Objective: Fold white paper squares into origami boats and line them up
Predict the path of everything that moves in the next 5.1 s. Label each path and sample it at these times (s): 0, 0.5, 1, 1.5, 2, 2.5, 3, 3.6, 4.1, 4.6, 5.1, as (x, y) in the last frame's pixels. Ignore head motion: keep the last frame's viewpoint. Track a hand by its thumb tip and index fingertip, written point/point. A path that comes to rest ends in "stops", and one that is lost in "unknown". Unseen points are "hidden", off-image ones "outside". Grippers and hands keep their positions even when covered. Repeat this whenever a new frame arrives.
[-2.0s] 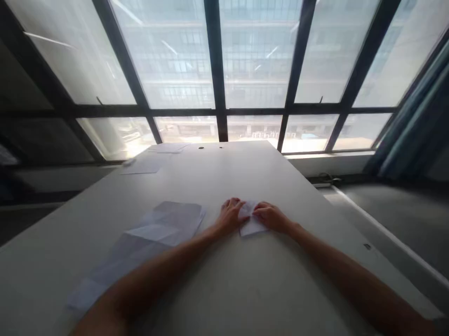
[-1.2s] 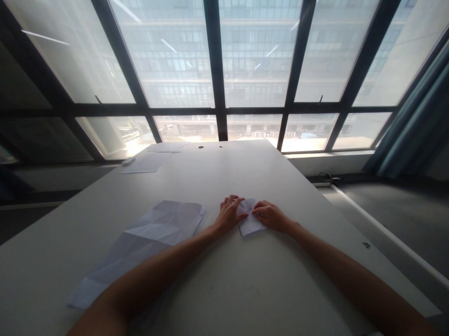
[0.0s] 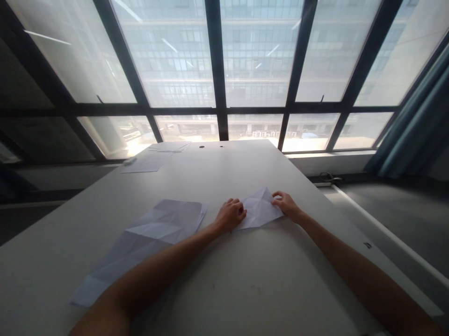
small folded white origami paper: (259, 210) (257, 213) (255, 218) stops
left hand: (246, 211)/(243, 214) (251, 219)/(257, 209) (250, 219)/(256, 207) (251, 219)/(253, 205) (249, 217)/(250, 203) (249, 217)/(255, 206) (254, 221)/(257, 207) stops
right hand: (272, 202)/(270, 198) (268, 207)/(260, 192) (257, 214)/(252, 202) (265, 205)/(265, 195) (265, 202)/(260, 197) (259, 211)/(254, 206) (255, 215)/(254, 201) (261, 209)/(259, 198) (262, 210)/(258, 201) (267, 208)/(257, 201) (262, 208)/(257, 201)

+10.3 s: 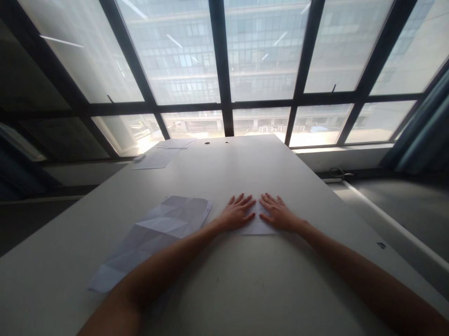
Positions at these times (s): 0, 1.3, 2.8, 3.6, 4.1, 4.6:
small folded white origami paper: (257, 218) (252, 216) (261, 218) (266, 216) (256, 213) (258, 216)
left hand: (255, 215)/(257, 201) (246, 204)/(245, 192) (260, 230)/(265, 207) (258, 235)/(269, 214) (254, 205)/(260, 205) (254, 219)/(260, 204)
right hand: (260, 216)/(258, 199) (261, 215)/(257, 202) (265, 210)/(256, 201) (267, 207)/(260, 196) (265, 213)/(254, 203) (263, 214)/(255, 210)

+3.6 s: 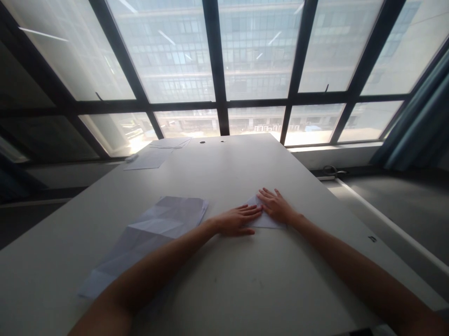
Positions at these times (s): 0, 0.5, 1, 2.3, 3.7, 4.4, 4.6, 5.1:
small folded white origami paper: (262, 215) (252, 212) (254, 215) (260, 210) (263, 211) (259, 211) (256, 211) (250, 209)
left hand: (254, 234)/(265, 212) (250, 204)/(256, 204) (250, 218)/(256, 202) (255, 226)/(262, 210) (255, 224)/(263, 210) (255, 227)/(259, 203) (249, 222)/(252, 204) (239, 200)/(241, 188)
right hand: (263, 205)/(256, 195) (261, 212)/(250, 202) (259, 213)/(251, 208) (267, 201)/(267, 191) (276, 209)/(273, 190) (263, 206)/(252, 199) (265, 207)/(252, 201) (265, 207)/(253, 203)

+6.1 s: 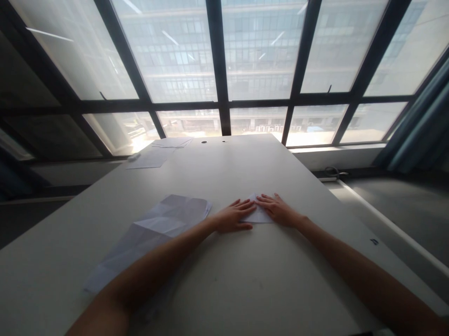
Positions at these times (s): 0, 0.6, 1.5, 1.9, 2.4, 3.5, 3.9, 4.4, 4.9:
small folded white origami paper: (257, 212) (255, 207) (255, 208) (256, 207) (255, 204) (254, 200) stops
left hand: (253, 228)/(259, 207) (250, 211)/(252, 212) (253, 219)/(256, 202) (251, 216)/(255, 202) (250, 211)/(253, 202) (255, 219)/(258, 200) (255, 219)/(258, 201) unknown
right hand: (265, 209)/(254, 202) (262, 219)/(257, 213) (258, 213)/(254, 200) (261, 216)/(256, 198) (262, 211)/(257, 202) (253, 217)/(253, 200) (254, 217)/(252, 200) (253, 220)/(252, 202) (255, 214)/(265, 208)

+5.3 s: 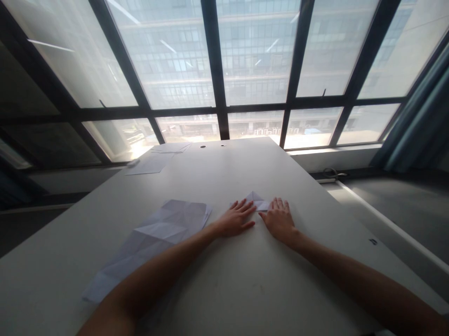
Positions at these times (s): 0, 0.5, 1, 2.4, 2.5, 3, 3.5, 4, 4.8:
left hand: (254, 224)/(258, 207) (256, 221)/(259, 204) (255, 221)/(256, 203) (243, 209)/(243, 200) (244, 209)/(243, 200) (243, 208)/(243, 200) (243, 208)/(244, 200) (241, 203)/(240, 203) (239, 205)/(241, 196)
right hand: (260, 212)/(267, 201) (254, 217)/(253, 203) (254, 217)/(252, 204) (263, 209)/(264, 200) (264, 209)/(263, 200) (262, 208)/(266, 201) (262, 207)/(267, 203) (267, 199)/(271, 201) (268, 200)/(271, 201)

